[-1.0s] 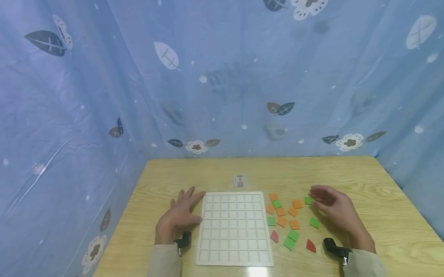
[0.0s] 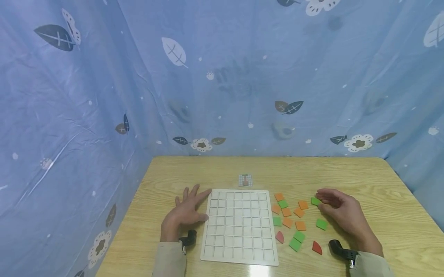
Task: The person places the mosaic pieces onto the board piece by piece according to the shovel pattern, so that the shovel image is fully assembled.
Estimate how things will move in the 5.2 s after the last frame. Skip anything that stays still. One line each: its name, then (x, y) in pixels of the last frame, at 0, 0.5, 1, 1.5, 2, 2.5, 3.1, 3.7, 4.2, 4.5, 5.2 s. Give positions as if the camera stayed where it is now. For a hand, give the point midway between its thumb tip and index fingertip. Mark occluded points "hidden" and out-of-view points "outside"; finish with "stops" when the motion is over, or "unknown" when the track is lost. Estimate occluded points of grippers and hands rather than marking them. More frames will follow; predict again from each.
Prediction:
green square tile: (316, 201) (313, 192) (277, 180) (248, 181) (234, 187) (233, 195) stops
right hand: (320, 200) (318, 190) (283, 178) (251, 179) (237, 186) (235, 193) (234, 194) (245, 191) (283, 195) (311, 203) (329, 218)

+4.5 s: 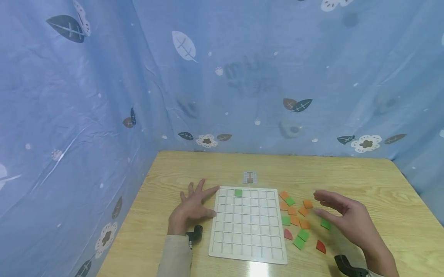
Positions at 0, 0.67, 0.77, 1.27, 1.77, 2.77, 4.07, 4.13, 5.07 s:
green square tile: (325, 224) (325, 224) (325, 224) (326, 223) (326, 223) (326, 211) (272, 176) (269, 176) (248, 188)
right hand: (317, 203) (334, 218) (333, 219) (330, 222) (330, 223) (330, 212) (277, 176) (274, 175) (251, 189)

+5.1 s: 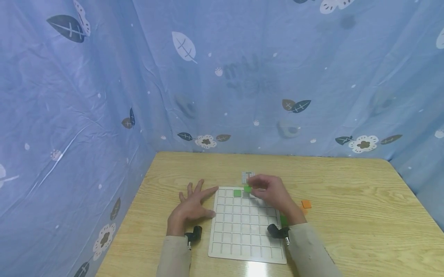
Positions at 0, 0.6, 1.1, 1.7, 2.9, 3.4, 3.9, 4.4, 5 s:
orange square tile: (307, 204) (307, 204) (307, 204) (307, 204) (307, 204) (307, 204) (306, 204) (307, 202) (303, 192)
right hand: (250, 189) (248, 193) (248, 191) (266, 192) (311, 199) (309, 201) (310, 202) (311, 201) (306, 191)

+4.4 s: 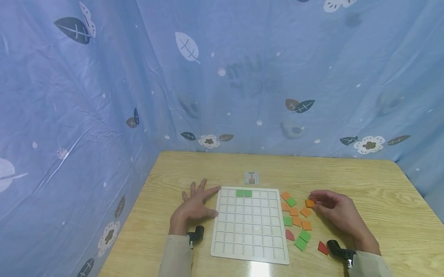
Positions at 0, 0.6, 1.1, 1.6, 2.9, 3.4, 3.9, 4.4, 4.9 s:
orange square tile: (310, 203) (306, 193) (287, 183) (272, 184) (249, 199) stops
right hand: (314, 202) (310, 192) (291, 182) (276, 183) (250, 200) (250, 201) (249, 201) (252, 201) (273, 201)

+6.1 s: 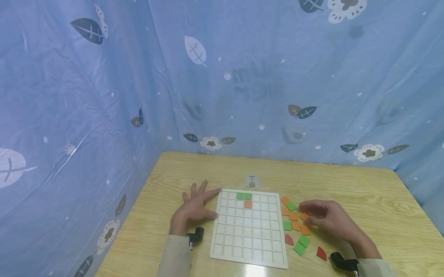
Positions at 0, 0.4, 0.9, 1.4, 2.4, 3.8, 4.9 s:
orange square tile: (305, 217) (307, 218) (308, 218) (307, 217) (291, 194) (258, 200) (248, 212)
right hand: (303, 214) (308, 216) (309, 217) (310, 216) (295, 193) (261, 200) (249, 212)

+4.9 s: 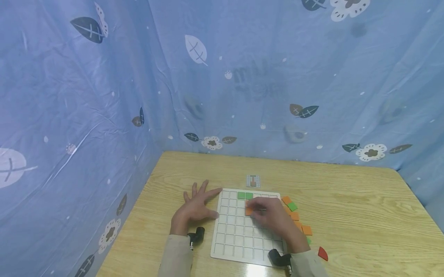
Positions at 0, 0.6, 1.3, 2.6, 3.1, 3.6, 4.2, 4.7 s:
orange square tile: (307, 230) (307, 230) (307, 230) (307, 230) (307, 230) (307, 230) (305, 224) (297, 216)
right hand: (250, 211) (250, 211) (261, 208) (310, 227) (309, 229) (309, 230) (308, 224) (301, 215)

